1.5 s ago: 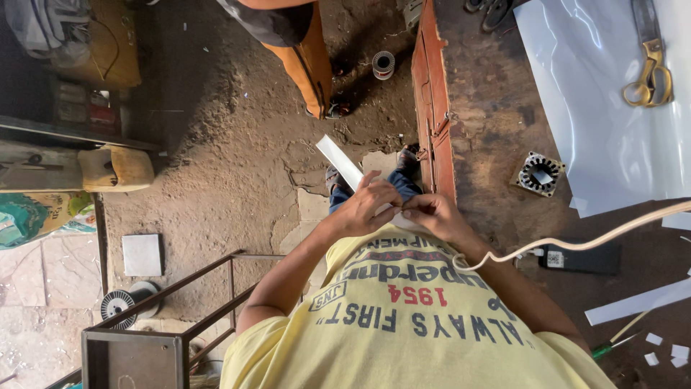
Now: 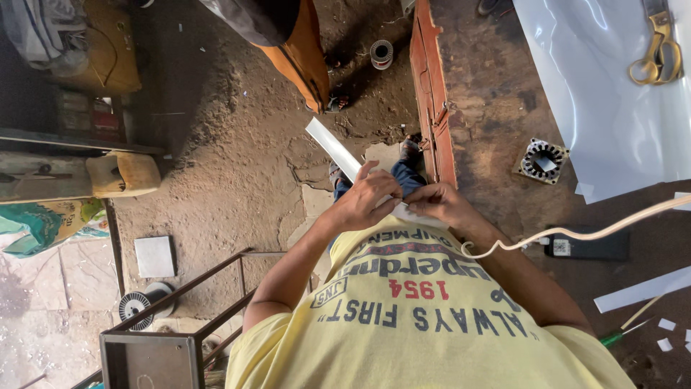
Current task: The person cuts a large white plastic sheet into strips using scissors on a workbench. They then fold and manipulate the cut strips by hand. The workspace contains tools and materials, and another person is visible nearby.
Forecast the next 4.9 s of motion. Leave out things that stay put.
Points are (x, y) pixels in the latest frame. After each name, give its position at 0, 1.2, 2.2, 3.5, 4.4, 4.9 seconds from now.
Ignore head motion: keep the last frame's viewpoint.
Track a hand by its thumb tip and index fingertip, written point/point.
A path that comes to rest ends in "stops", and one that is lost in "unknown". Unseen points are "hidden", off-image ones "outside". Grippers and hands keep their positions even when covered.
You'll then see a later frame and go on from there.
long white plastic strip: (348, 162) (371, 160) (347, 161) (354, 158) (365, 162) (380, 165)

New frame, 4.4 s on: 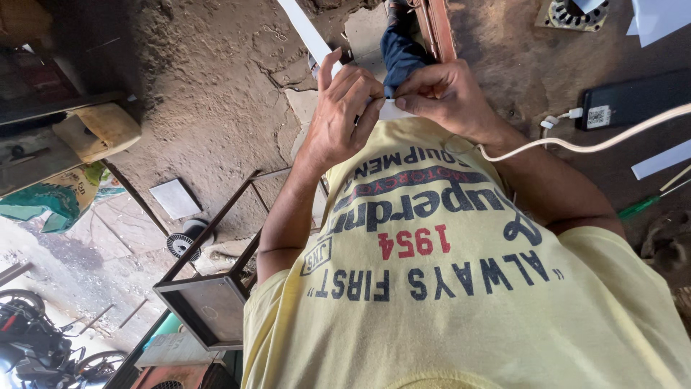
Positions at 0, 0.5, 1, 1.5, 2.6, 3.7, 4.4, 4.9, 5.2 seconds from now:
long white plastic strip: (322, 54) (343, 51) (342, 56) (329, 60) (354, 60) (316, 75) (338, 57) (333, 66) (322, 71)
left hand: (378, 99)/(379, 99) (379, 103)/(380, 101) (383, 103)/(384, 99) (382, 108)/(380, 106) (384, 114)/(384, 110) (378, 113)/(379, 108) (384, 112)/(383, 107) (383, 112)/(382, 105) (372, 101)/(374, 95)
right hand: (401, 106)/(399, 102) (402, 108)/(396, 101) (397, 107)/(395, 105) (399, 114)/(396, 108) (398, 118)/(394, 116) (400, 113)/(393, 107) (401, 106)/(397, 104) (403, 106)/(398, 104) (402, 89)/(392, 84)

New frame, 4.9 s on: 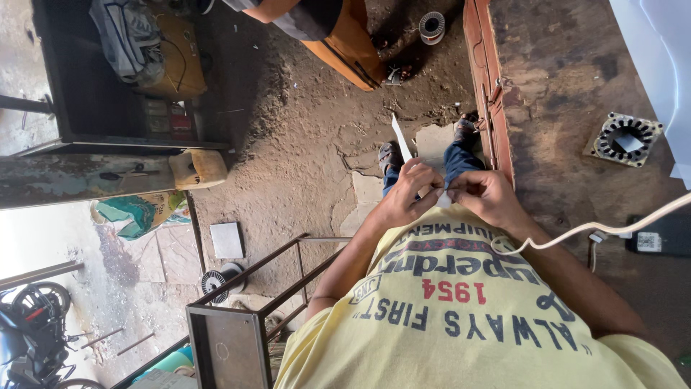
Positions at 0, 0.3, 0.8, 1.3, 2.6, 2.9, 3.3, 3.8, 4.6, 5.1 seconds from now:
long white plastic strip: (407, 155) (400, 155) (422, 181) (380, 199) (517, 148) (518, 152) (518, 156) (562, 143) (450, 179) (419, 180)
left hand: (439, 193)/(439, 188) (432, 183)/(434, 179) (416, 171)/(417, 174) (270, 217)/(285, 215) (430, 178)/(431, 173) (408, 180)/(409, 177) (374, 183)/(373, 177) (343, 179)/(340, 173) (433, 189)/(429, 189) (387, 203)/(388, 194)
right hand: (453, 196)/(450, 194) (456, 181)/(449, 177) (432, 186)/(427, 154) (425, 198)/(424, 175) (467, 168)/(458, 168) (471, 164)/(465, 169) (490, 158)/(487, 163) (526, 145)/(522, 150) (452, 182)/(445, 171) (511, 139)/(511, 137)

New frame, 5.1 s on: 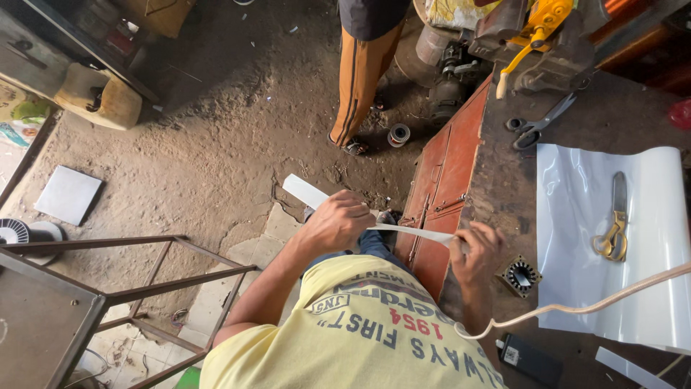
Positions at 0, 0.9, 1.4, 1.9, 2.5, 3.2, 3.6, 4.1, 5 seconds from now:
long white plastic strip: (387, 227) (449, 189) (442, 185) (400, 222) (393, 238) (407, 248) (437, 258) (435, 252) (433, 241)
left hand: (362, 229)/(368, 222) (390, 183)/(394, 175) (420, 240)/(432, 210) (400, 235)/(407, 227) (387, 234)/(386, 230) (329, 185)/(331, 181) (360, 190)/(364, 178) (411, 241)/(420, 226) (418, 235)/(417, 231)
right hand: (454, 234)/(453, 234) (431, 218)/(432, 207) (431, 219)/(433, 198) (416, 240)/(409, 225) (401, 242)/(402, 244) (412, 250)/(412, 255) (438, 252)/(432, 250) (436, 251)/(428, 247) (427, 240)/(429, 230)

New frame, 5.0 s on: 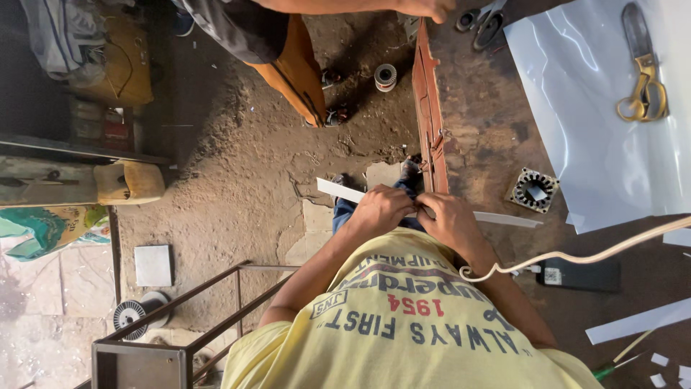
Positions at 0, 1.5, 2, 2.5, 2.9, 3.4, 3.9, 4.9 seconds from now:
long white plastic strip: (428, 211) (379, 159) (485, 173) (539, 182) (536, 183) (492, 174) (506, 178) (547, 173)
small white plastic piece: (537, 192) (537, 192) (537, 192) (537, 192) (559, 226) (542, 208) (512, 200) (453, 184)
left hand: (410, 212)/(408, 208) (344, 176)/(343, 176) (477, 171)/(483, 168) (531, 185)/(544, 179) (449, 202)/(457, 193) (426, 163)/(425, 156) (432, 173)/(432, 164) (438, 181)/(442, 172)
right hand: (421, 212)/(419, 201) (529, 221)/(547, 201) (506, 241)/(540, 204) (555, 247)/(595, 226) (556, 232)/(573, 233) (550, 220)/(551, 216) (541, 207)/(550, 207) (467, 199)/(473, 196)

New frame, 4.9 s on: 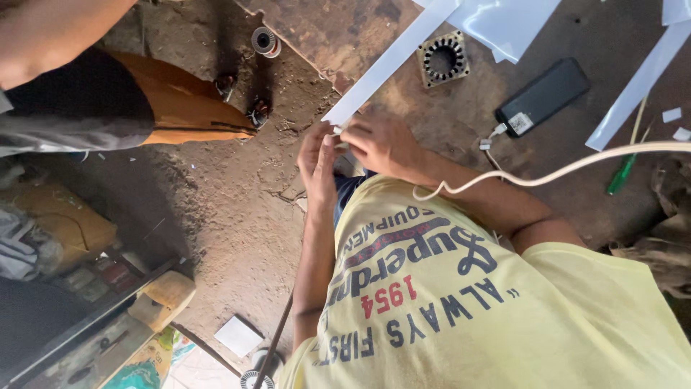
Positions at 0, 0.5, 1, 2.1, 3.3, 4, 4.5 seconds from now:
long white plastic strip: (416, 35) (447, 15) (455, 45) (437, 21) (409, 57) (387, 75) (385, 74)
gold-handled scissors: hidden outside hidden (398, 119) (400, 134) (412, 148) (411, 155)
small white plastic piece: (338, 131) (329, 142) (359, 152) (357, 105) (350, 116) (351, 108) (348, 107)
left hand: (324, 139)/(322, 124) (329, 139)/(328, 129) (356, 146)/(359, 141) (361, 106)/(352, 96) (351, 119)/(344, 109) (350, 111)/(346, 105) (348, 113)/(340, 105)
right hand: (351, 143)/(351, 139) outside unknown

